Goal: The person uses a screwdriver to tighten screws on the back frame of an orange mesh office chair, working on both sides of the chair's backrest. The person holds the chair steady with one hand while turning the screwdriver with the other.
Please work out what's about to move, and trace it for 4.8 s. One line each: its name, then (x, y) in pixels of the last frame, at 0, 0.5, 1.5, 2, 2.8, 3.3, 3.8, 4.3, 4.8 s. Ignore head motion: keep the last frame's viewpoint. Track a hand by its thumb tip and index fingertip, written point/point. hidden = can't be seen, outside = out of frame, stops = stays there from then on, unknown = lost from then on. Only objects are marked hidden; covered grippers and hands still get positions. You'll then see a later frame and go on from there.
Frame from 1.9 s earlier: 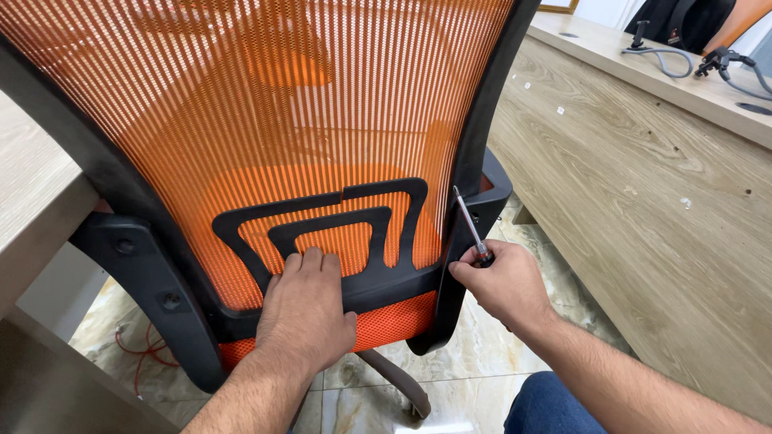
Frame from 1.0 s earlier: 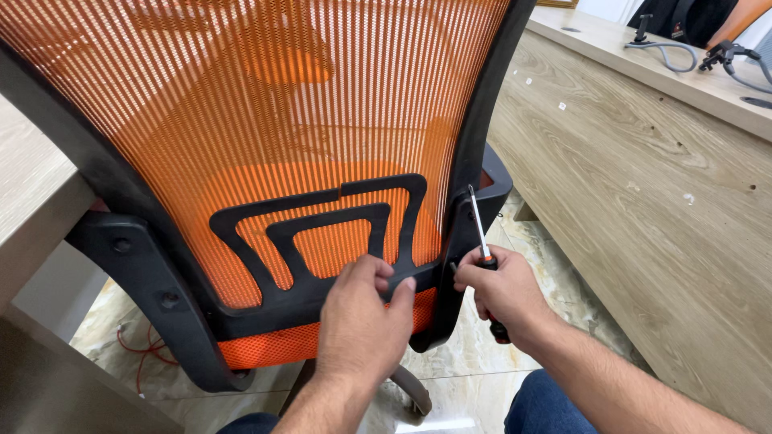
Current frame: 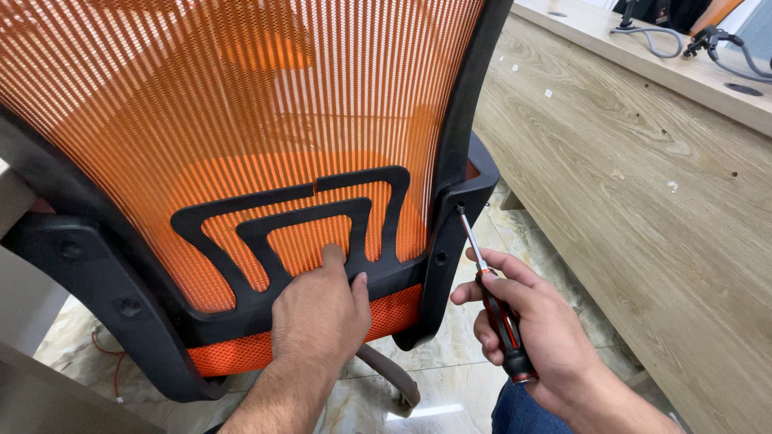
red and black screwdriver: (493, 295) (498, 294) (506, 292) (512, 281) (518, 271) (503, 266) (526, 259) (507, 266) (521, 265)
right hand: (491, 272)/(471, 261) (496, 271)/(472, 262) (506, 269)/(474, 264) (507, 264)/(476, 256) (510, 248)/(472, 236) (485, 279)/(482, 234) (507, 223)/(492, 228) (481, 267)/(475, 230) (495, 239)/(476, 222)

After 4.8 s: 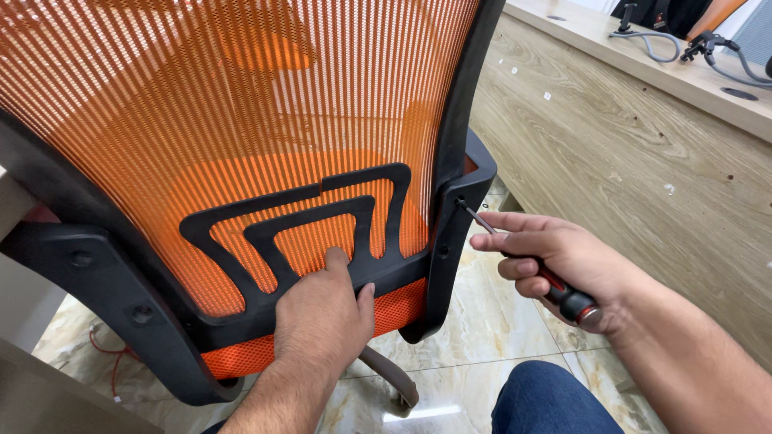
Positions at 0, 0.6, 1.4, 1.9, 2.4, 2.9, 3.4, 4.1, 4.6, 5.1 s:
red and black screwdriver: (528, 263) (534, 251) (537, 248) (513, 272) (510, 257) (536, 255) (532, 254) (526, 260) (513, 262) (512, 262)
right hand: (503, 236)/(483, 220) (519, 214)/(485, 211) (519, 208)/(489, 207) (479, 254)/(475, 212) (499, 259)/(491, 229) (505, 219)/(474, 207) (514, 225)/(482, 211) (503, 225)/(475, 206) (485, 251)/(476, 210) (487, 263)/(476, 232)

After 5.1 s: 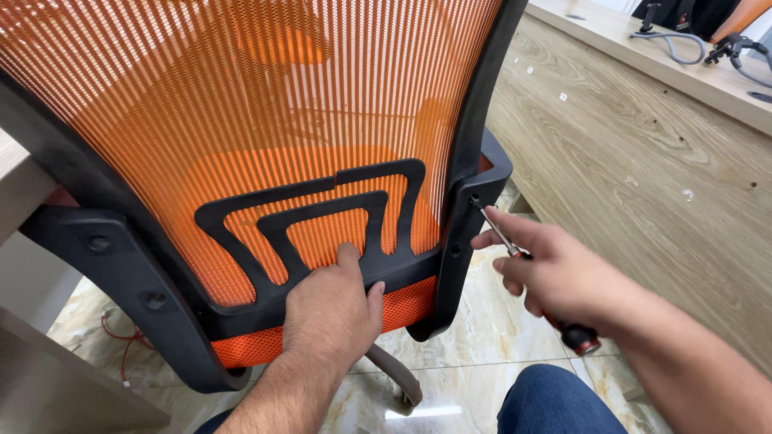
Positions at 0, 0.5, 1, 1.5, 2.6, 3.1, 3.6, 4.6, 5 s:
red and black screwdriver: (527, 265) (553, 256) (562, 253) (557, 254) (539, 273) (557, 258) (536, 271) (543, 269) (532, 276)
right hand: (501, 265)/(491, 233) (523, 232)/(493, 207) (522, 217)/(486, 209) (526, 221)/(495, 214) (499, 241)/(486, 204) (522, 218)/(491, 202) (501, 231)/(487, 207) (502, 230)/(486, 221) (499, 233)/(492, 212)

